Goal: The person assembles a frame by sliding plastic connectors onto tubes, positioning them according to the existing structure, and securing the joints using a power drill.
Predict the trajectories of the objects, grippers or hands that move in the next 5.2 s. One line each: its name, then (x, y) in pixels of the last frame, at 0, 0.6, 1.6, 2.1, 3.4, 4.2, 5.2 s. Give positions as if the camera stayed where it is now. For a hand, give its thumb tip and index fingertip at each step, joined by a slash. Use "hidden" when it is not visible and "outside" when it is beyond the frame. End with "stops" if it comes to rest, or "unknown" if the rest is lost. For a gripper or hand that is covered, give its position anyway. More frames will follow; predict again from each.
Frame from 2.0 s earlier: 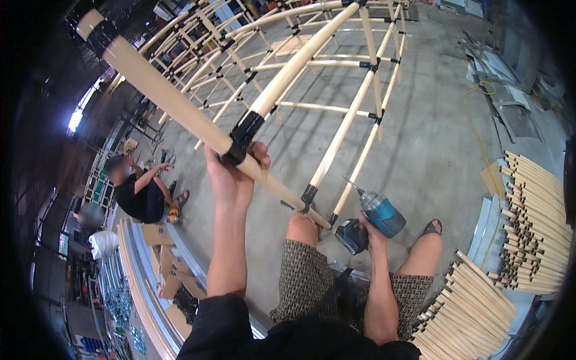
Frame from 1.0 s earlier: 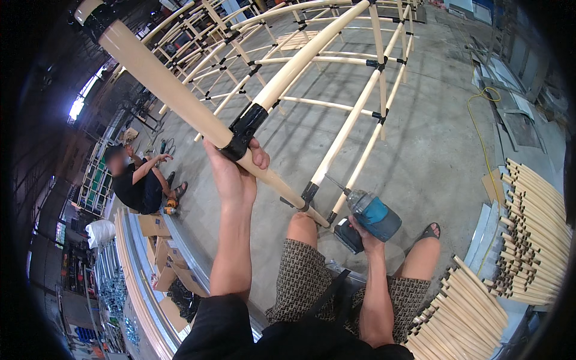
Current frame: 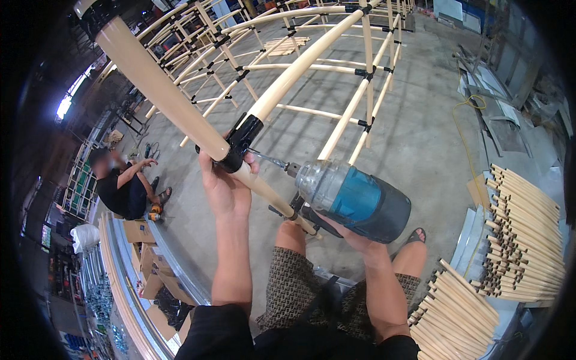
teal and black cordless drill: (353, 198) (363, 191) (384, 189) (384, 196) (385, 187) (391, 187) (384, 188)
left hand: (199, 148)/(229, 134) (202, 151)/(224, 137) (212, 160)/(231, 143) (214, 170)/(240, 148) (215, 167)/(245, 155) (224, 171)/(251, 161) (239, 164)/(262, 161)
right hand: (320, 219)/(325, 193) (329, 211)/(339, 184) (362, 199)/(362, 177) (359, 204)/(361, 181) (352, 199)/(356, 172) (369, 191)/(363, 169) (337, 204)/(354, 167)

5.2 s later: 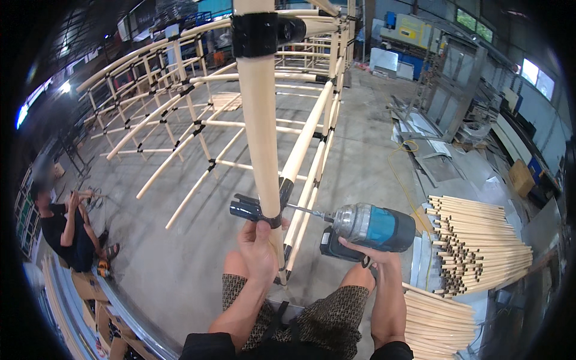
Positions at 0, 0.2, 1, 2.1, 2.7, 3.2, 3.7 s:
teal and black cordless drill: (373, 228) (376, 228) (406, 234) hidden (91, 327) (58, 88) hidden
left hand: (259, 222)/(274, 218) (266, 220)/(276, 215) (286, 239)/(300, 221) (304, 101)/(384, 46) (311, 100)/(383, 64) (261, 70)/(330, 46) (263, 73)/(333, 46)
right hand: (340, 246)/(346, 217) (343, 242)/(351, 218) (378, 248)/(389, 231) outside (157, 325)/(138, 316) (72, 152)/(60, 69) unknown

